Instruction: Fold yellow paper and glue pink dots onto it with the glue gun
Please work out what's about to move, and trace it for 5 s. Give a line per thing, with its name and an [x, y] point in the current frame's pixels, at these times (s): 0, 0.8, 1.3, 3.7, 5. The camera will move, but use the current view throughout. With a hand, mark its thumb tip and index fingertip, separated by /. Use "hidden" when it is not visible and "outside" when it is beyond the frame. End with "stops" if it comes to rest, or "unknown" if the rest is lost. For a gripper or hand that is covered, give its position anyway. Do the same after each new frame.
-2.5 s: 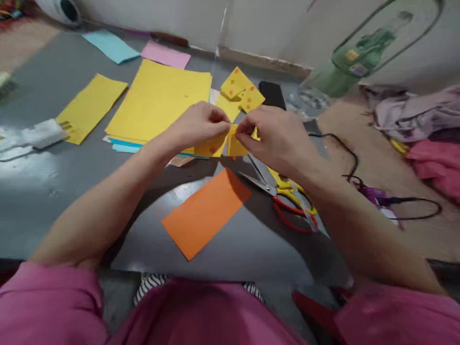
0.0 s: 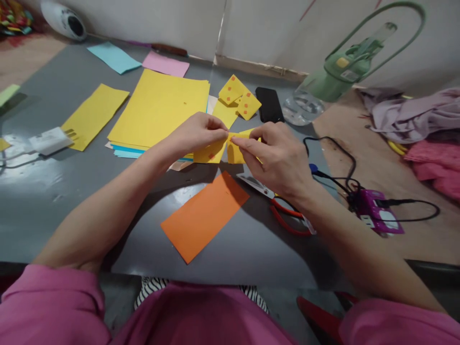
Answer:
blue hot glue gun: [313, 169] [313, 169] [313, 169] [293, 179] [289, 176]
right hand: [243, 144]/[231, 143] [250, 148]/[237, 141] [269, 178]/[264, 177] [276, 187]/[284, 188] [272, 184]/[288, 189]

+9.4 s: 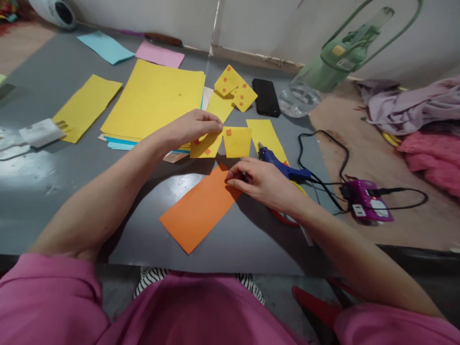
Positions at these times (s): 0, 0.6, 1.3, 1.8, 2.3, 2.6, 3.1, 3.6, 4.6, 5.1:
folded yellow paper bow: [222, 140] [224, 142] [223, 141] [225, 143] [226, 145] [227, 145] [227, 146] [231, 141] [239, 135] [239, 138]
small orange paper dot: [229, 132] [230, 134] [229, 133] [232, 135] [233, 138] [233, 137] [233, 138] [237, 133] [243, 126] [243, 130]
small orange paper dot: hidden hidden [243, 160] [243, 155] [238, 152] [238, 151] [241, 148] [245, 145] hidden hidden
left hand: [220, 128]/[219, 135] [220, 129]/[220, 136] [222, 128]/[221, 136] [223, 131]/[223, 139] [225, 134]/[226, 141] [225, 134]/[226, 141] [226, 133]/[225, 141] [231, 128]/[230, 137] [232, 128]/[233, 136] [232, 131]/[234, 140]
right hand: [232, 181]/[230, 182] [230, 182]/[227, 182] [245, 162]/[248, 165] [241, 154]/[253, 145] [242, 151]/[247, 145] [241, 150]/[244, 146] [241, 148]/[247, 143] [247, 141]/[265, 117] [254, 129]/[253, 128] [251, 134]/[251, 132]

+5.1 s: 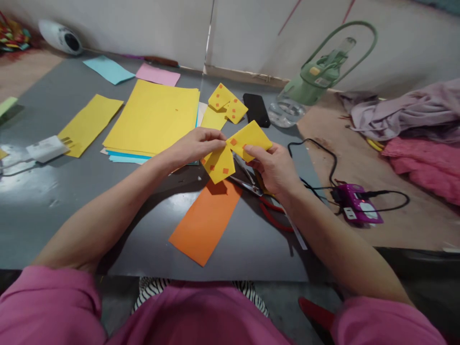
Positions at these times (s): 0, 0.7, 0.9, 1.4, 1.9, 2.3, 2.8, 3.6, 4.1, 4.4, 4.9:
folded yellow paper bow: [231, 149] [221, 145] [213, 150] [208, 151] stops
blue hot glue gun: hidden hidden hidden [271, 177] [283, 172] [260, 180] [249, 177] [249, 177] [248, 176] [250, 176] [272, 178]
small orange paper dot: [234, 142] [225, 137] [218, 142] [213, 147] stops
small orange paper dot: hidden [234, 147] [224, 153] [217, 155] stops
left hand: [224, 143]/[226, 151] [213, 139]/[216, 144] [206, 142]/[209, 147] [203, 144]/[207, 148] stops
right hand: [242, 146]/[242, 143] [253, 138]/[243, 149] [238, 165]/[238, 174] [283, 184]/[274, 173] [286, 183]/[285, 168] [265, 191]/[257, 180] [253, 187]/[251, 182] [253, 184]/[259, 187] [253, 183]/[260, 186] [253, 184]/[261, 186] [263, 191]/[274, 181]

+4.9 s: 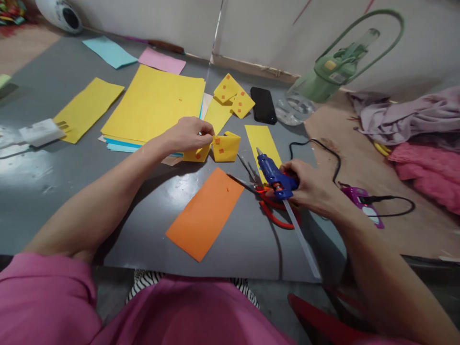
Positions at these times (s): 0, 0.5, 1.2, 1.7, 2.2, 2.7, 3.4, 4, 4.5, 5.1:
blue hot glue gun: [277, 176] [277, 183] [277, 193] stops
small orange paper dot: hidden [237, 192] [236, 176] [234, 163] [244, 152] [240, 149] [243, 150] [242, 147] [236, 158] hidden
left hand: [207, 139]/[211, 143] [207, 140]/[210, 143] [208, 139]/[212, 144] [209, 139]/[213, 141] [242, 152]/[236, 152] [239, 145]/[235, 149] [242, 148]/[236, 151] [242, 145]/[239, 149] [229, 132]/[227, 129] [217, 131]/[220, 137]
right hand: [266, 190]/[278, 180] [249, 181]/[245, 183] [233, 184]/[234, 189] [237, 163]/[239, 166] [242, 149]/[246, 153] [241, 150]/[246, 151] [241, 145]/[247, 153] [245, 145]/[246, 149] [237, 158]/[237, 161] [232, 156]/[232, 158]

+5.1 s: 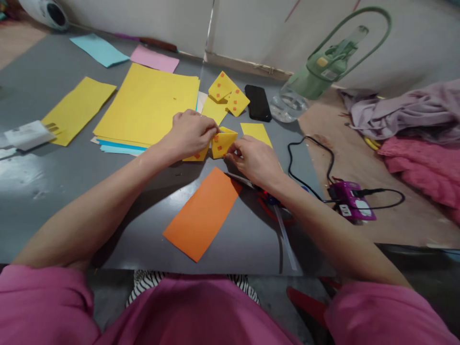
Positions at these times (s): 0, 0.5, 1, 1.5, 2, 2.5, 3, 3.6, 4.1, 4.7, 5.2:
folded yellow paper bow: [212, 145] [213, 145] [224, 128] [228, 133] [228, 144] [233, 141] [252, 125] [280, 119] [247, 91] [246, 85] [246, 85]
small orange paper dot: [216, 140] [216, 140] [224, 119] [229, 126] [229, 138] [237, 132] [260, 117] [283, 114] hidden hidden hidden
small orange paper dot: [219, 148] [220, 148] [234, 130] [238, 136] [237, 150] [243, 145] [263, 132] [284, 127] hidden hidden hidden
left hand: [212, 129]/[216, 135] [212, 132]/[218, 136] [217, 113]/[225, 115] [221, 121]/[230, 122] [232, 128]/[229, 137] [241, 126]/[232, 137] [218, 97]/[212, 108] [215, 106]/[209, 115] [226, 119]/[212, 134] [209, 119]/[200, 133] [212, 193]/[206, 179]
right hand: [229, 154]/[229, 157] [229, 151]/[231, 151] [245, 135]/[243, 147] [244, 135]/[244, 143] [252, 135]/[254, 133] [256, 132]/[261, 132] [280, 126]/[286, 126] [299, 117]/[307, 120] [270, 80]/[268, 85] [289, 169]/[281, 171] [289, 151]/[277, 155]

